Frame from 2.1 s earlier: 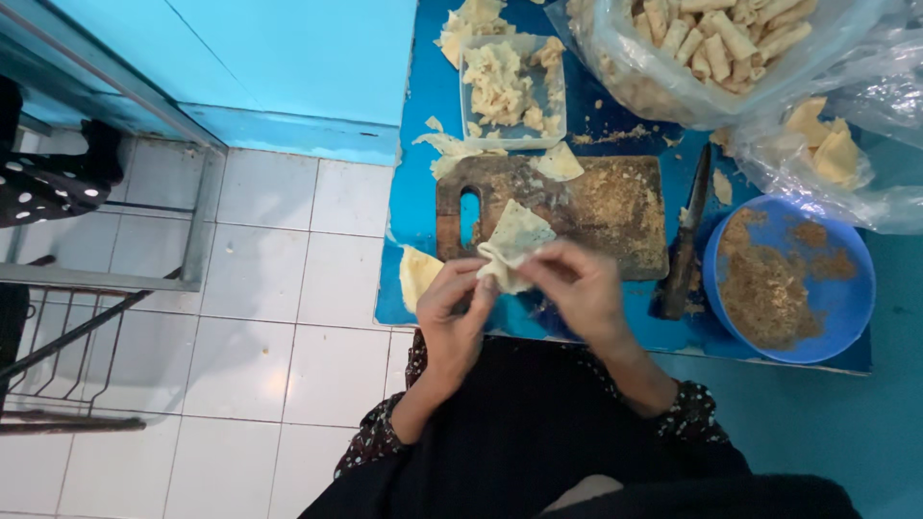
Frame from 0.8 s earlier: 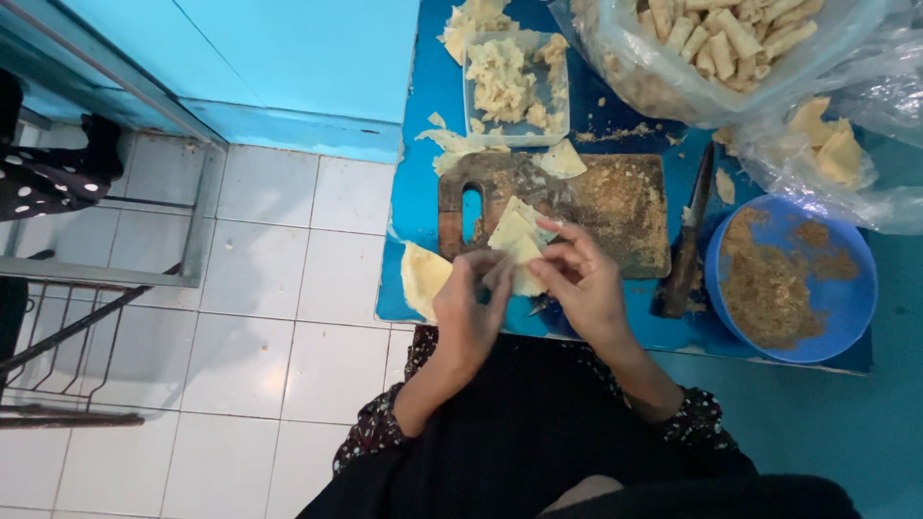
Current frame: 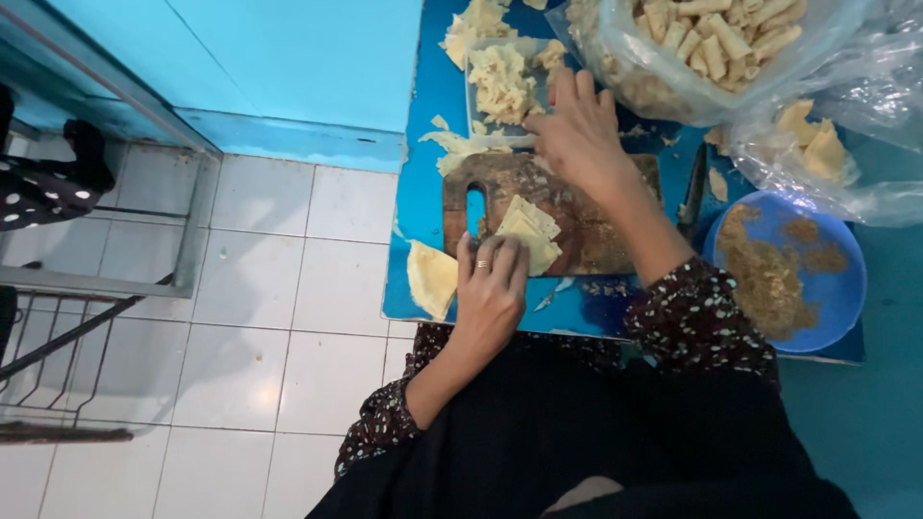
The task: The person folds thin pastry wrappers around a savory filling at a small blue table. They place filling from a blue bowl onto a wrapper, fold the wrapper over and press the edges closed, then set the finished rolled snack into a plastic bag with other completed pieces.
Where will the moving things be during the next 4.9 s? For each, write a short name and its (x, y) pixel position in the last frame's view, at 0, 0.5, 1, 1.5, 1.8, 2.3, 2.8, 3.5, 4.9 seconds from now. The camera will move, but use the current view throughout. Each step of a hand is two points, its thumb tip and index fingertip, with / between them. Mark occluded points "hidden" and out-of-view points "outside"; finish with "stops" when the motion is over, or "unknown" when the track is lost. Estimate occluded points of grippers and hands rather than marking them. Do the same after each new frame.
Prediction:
left hand: (517, 275)/(520, 242) (521, 275)/(522, 243) (516, 275)/(519, 243) (514, 284)/(519, 248) (510, 280)/(513, 251) (496, 283)/(509, 257) (480, 272)/(468, 266) (497, 280)/(491, 278) (494, 283)/(500, 266)
right hand: (537, 147)/(527, 127) (539, 150)/(534, 135) (548, 154)/(533, 137) (557, 227)/(511, 195) (550, 239)/(509, 206) (752, 261)/(768, 226) (722, 260)/(740, 223) (573, 270)/(560, 253) (525, 303)/(530, 268)

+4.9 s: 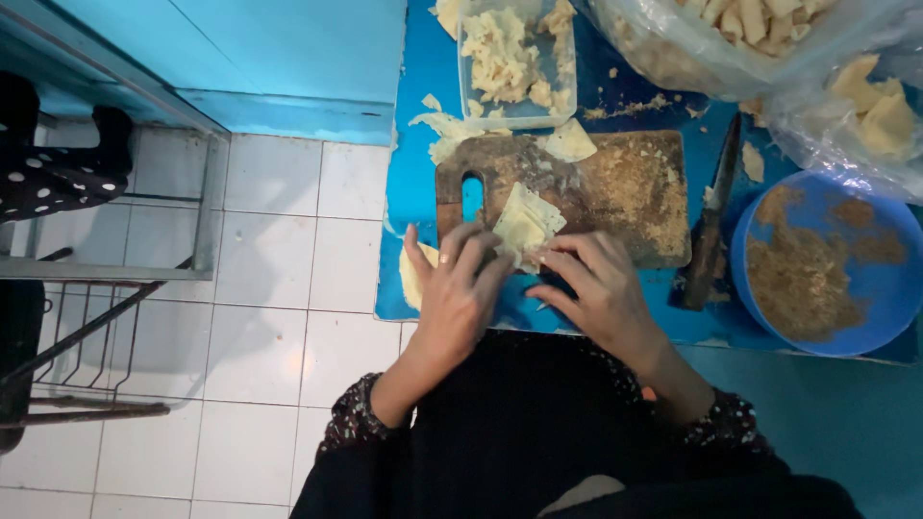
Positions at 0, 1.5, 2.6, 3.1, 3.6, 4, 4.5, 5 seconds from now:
thin pale pastry wrapper: (525, 238) (526, 213) (530, 185) (560, 163) hidden hidden hidden hidden
left hand: (501, 271)/(507, 254) (508, 234)/(510, 222) (519, 226)/(509, 195) (518, 232)/(508, 209) (511, 230)/(500, 229) (494, 234)/(487, 220) (500, 235)/(486, 235) (495, 235)/(489, 231)
right hand: (535, 292)/(540, 256) (542, 234)/(542, 226) (528, 176)/(541, 157) (568, 175)/(571, 158) (870, 65)/outside (762, 245)/(765, 213) (668, 229)/(681, 216) (562, 243)/(572, 226)

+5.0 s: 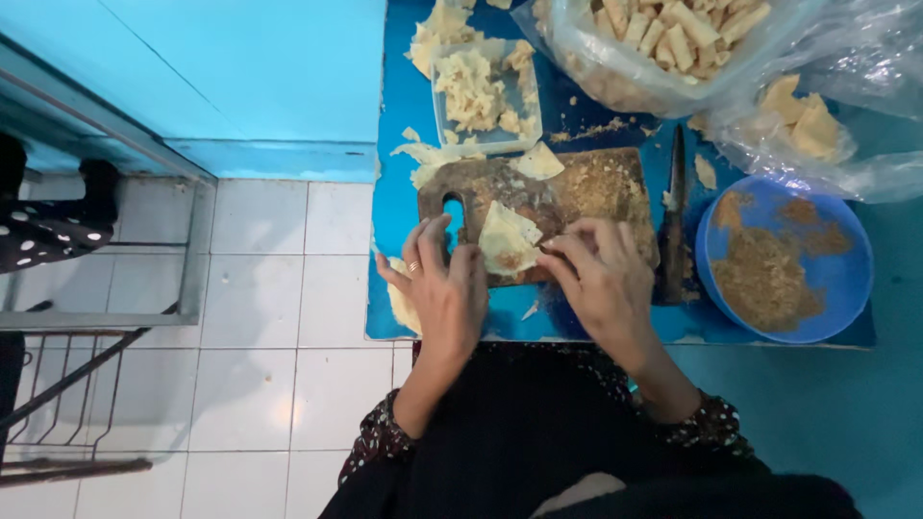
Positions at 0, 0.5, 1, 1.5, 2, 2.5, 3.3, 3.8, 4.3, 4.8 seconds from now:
thin pale pastry wrapper: (509, 241) (504, 243) (505, 242) (503, 243) (506, 239) (502, 235) (497, 224) (498, 227) (497, 220) (497, 207)
left hand: (476, 257)/(470, 253) (476, 258)/(470, 246) (481, 258)/(474, 255) (474, 249)/(469, 242) (483, 250)/(487, 234) (478, 257)/(479, 247) (486, 233)/(481, 224) (487, 236)/(483, 229) (488, 230)/(484, 221) (479, 227)/(470, 198)
right hand: (539, 259)/(547, 242) (531, 264)/(544, 251) (527, 259)/(540, 242) (523, 257)/(533, 244) (522, 246)/(526, 234) (514, 261)/(515, 238) (505, 232)/(508, 216) (506, 228)/(513, 213) (507, 225)/(513, 216) (496, 198)/(501, 183)

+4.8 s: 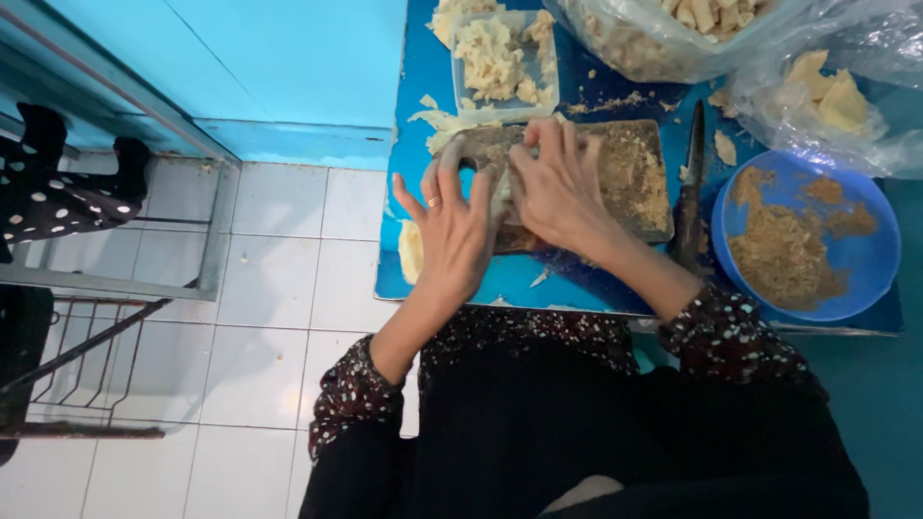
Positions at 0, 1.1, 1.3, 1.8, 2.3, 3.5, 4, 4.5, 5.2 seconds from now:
thin pale pastry wrapper: (503, 203) (503, 203) (503, 203) (503, 203) (503, 203) (517, 192) stops
left hand: (495, 206)/(488, 175) (492, 213)/(471, 205) (482, 219)/(467, 219) (480, 222)/(461, 225) (490, 214)/(479, 208) (506, 215)/(503, 203) (504, 195)/(498, 186) (503, 204)/(503, 186) (510, 202)/(504, 194)

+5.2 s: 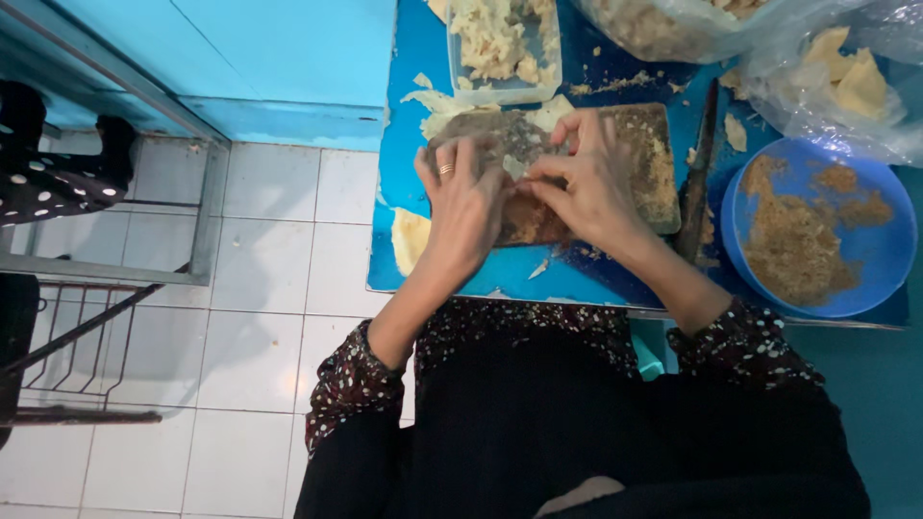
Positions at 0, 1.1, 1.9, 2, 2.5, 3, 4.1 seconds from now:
stack of yellow pastry wrappers: (410, 239) (427, 249) (429, 248) (425, 247) (546, 206) (518, 221) (515, 229)
left hand: (508, 187)/(503, 178) (412, 212)/(399, 179) (423, 240)/(400, 185) (419, 239)/(386, 177) (432, 242)/(374, 187) (505, 229)/(509, 219) (524, 245)/(516, 235)
right hand: (527, 187)/(535, 174) (502, 129)/(528, 115) unknown

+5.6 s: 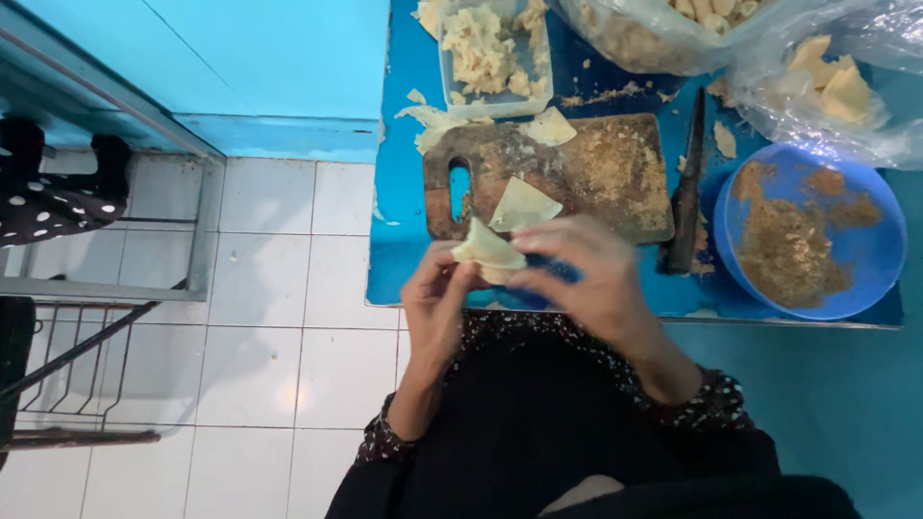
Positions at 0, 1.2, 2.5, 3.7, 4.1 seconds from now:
stack of yellow pastry wrappers: (489, 254) (412, 254) stops
triangular pastry wrapper: (489, 242) (533, 215) stops
blue bowl of filling: (810, 231) (810, 231) (810, 231) (811, 231) (789, 207)
left hand: (468, 263)/(472, 254) (518, 256)/(495, 213) (551, 264)/(532, 221) (503, 258)/(489, 232) (503, 258)/(487, 228)
right hand: (522, 263)/(526, 237) (544, 203)/(538, 171) (567, 186)/(540, 180) (710, 258)/(730, 220) (701, 242)/(717, 212)

